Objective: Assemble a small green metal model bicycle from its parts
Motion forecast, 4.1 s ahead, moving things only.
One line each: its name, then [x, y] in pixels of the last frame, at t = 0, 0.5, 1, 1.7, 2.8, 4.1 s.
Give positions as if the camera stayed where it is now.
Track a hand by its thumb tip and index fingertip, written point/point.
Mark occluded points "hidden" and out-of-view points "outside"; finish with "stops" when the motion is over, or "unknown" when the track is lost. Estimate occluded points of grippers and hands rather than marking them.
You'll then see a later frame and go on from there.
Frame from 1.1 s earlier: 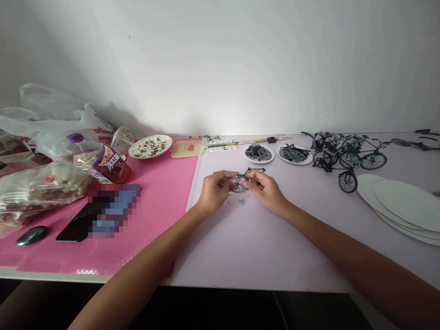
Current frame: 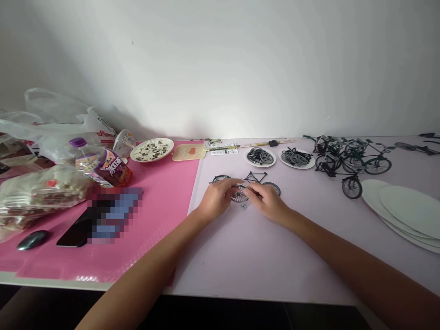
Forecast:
spoked model wheel with green mudguard: [239, 192] [246, 183] [244, 185] [242, 187] stops
left hand: [233, 187]/[243, 182] [214, 177]/[218, 178] [227, 186]/[231, 178] [226, 185]/[233, 181] [224, 188]/[233, 180] [226, 182]/[232, 181]
right hand: [244, 190]/[254, 200] [254, 180]/[254, 188] [252, 181]/[254, 191] [249, 184]/[256, 194] stops

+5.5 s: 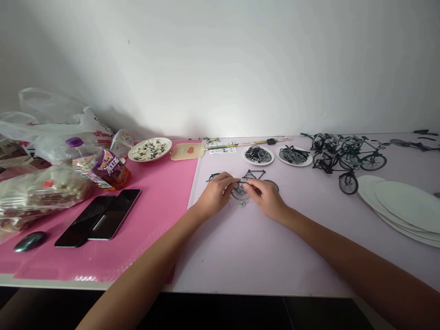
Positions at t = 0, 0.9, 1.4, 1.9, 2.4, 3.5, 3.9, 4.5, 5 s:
spoked model wheel with green mudguard: [240, 191] [244, 188] [253, 177] [247, 181] [246, 176] [242, 183] stops
left hand: [235, 184]/[243, 182] [240, 192]/[237, 186] [233, 177]/[233, 178] [234, 191]/[239, 194] [226, 186]/[231, 187] [234, 190]/[232, 189] [234, 205]/[229, 191] [234, 199]/[228, 186] [232, 196]/[223, 190]
right hand: [245, 185]/[248, 194] [249, 181]/[249, 188] [262, 171]/[257, 179] [255, 175]/[253, 184] [251, 178]/[253, 182] [245, 183]/[250, 187] [244, 185]/[250, 189] stops

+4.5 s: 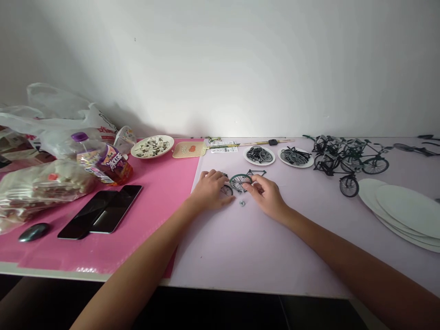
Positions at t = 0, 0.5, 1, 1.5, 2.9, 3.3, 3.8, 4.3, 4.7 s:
left hand: [234, 198]/[229, 184] [232, 195]/[223, 189] [232, 194]/[224, 189] [233, 195]/[227, 186] [233, 195]/[234, 164] [233, 196]/[233, 164] [234, 196]/[230, 163] [240, 195]/[230, 166] [239, 190]/[227, 165]
right hand: [244, 185]/[252, 189] [244, 186]/[252, 190] [243, 186]/[252, 190] [243, 186]/[252, 191] [247, 184]/[254, 189] [248, 183]/[251, 187] [246, 184]/[254, 191] [248, 181]/[250, 184] [250, 179]/[248, 183]

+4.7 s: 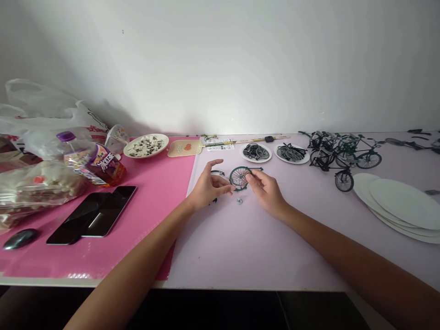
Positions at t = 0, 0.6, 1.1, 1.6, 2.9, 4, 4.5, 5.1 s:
left hand: [236, 188]/[223, 163] [237, 189]/[226, 166] [235, 186]/[227, 166] [232, 179]/[221, 165] [239, 182]/[233, 189] [238, 181]/[232, 194] stops
right hand: [247, 177]/[245, 181] [247, 176]/[245, 180] [245, 176]/[248, 184] [239, 184]/[245, 186] [238, 191]/[242, 164] stops

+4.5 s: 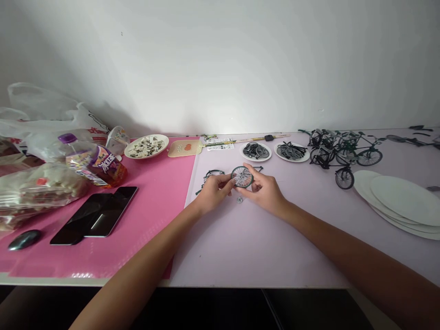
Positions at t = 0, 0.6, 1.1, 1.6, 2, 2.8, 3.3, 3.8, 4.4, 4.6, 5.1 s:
spoked model wheel with green mudguard: [241, 177] [239, 176] [258, 171] [264, 181] [255, 182] stops
green model bicycle frame: [256, 170] [256, 170] [256, 170] [256, 170] [256, 170] [256, 170] [256, 170] [241, 173] [227, 181] [225, 182] [220, 179]
curved green mudguard: [214, 171] [214, 171] [214, 171] [217, 173] [209, 164] hidden hidden hidden [194, 169] stops
left hand: [237, 180]/[230, 193] [237, 181]/[231, 192] [229, 179]/[229, 187] [219, 174]/[219, 179] [212, 174]/[210, 173] [214, 178]/[213, 172] [214, 179]/[212, 170] [214, 179]/[213, 171] [226, 182]/[232, 180] [222, 185]/[233, 181] [229, 178]/[230, 177]
right hand: [239, 189]/[242, 165] [239, 187]/[243, 166] [257, 178]/[266, 168] [265, 190]/[273, 181] [257, 172]/[263, 171] [249, 182]/[250, 182] [251, 180]/[250, 175] [251, 178]/[249, 181] [246, 186]/[240, 190] [246, 184]/[239, 190] [248, 177]/[244, 178]

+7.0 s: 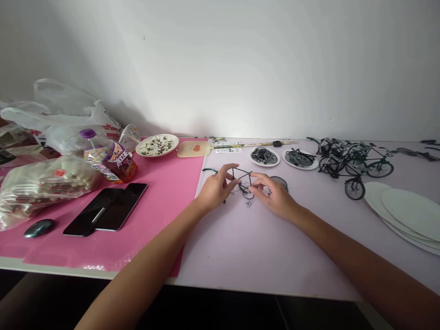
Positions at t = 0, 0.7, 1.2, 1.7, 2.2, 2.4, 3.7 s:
green model bicycle frame: [241, 179] [247, 179] [249, 177] [249, 177] [251, 173] [257, 174] [251, 173]
green model bicycle fork: [221, 189] [221, 189] [222, 180] [226, 185] [231, 181] [237, 182] [245, 189]
left hand: [239, 181]/[237, 167] [219, 196]/[208, 192] [218, 184]/[211, 185] [222, 184]/[224, 186] [224, 181]/[228, 184] [233, 181]/[237, 183] [242, 192]/[249, 185]
right hand: [251, 189]/[249, 179] [255, 185]/[255, 184] [255, 185]/[255, 183] [256, 184]/[257, 183] [254, 183]/[257, 184] [255, 181]/[258, 184] [251, 185]/[255, 187]

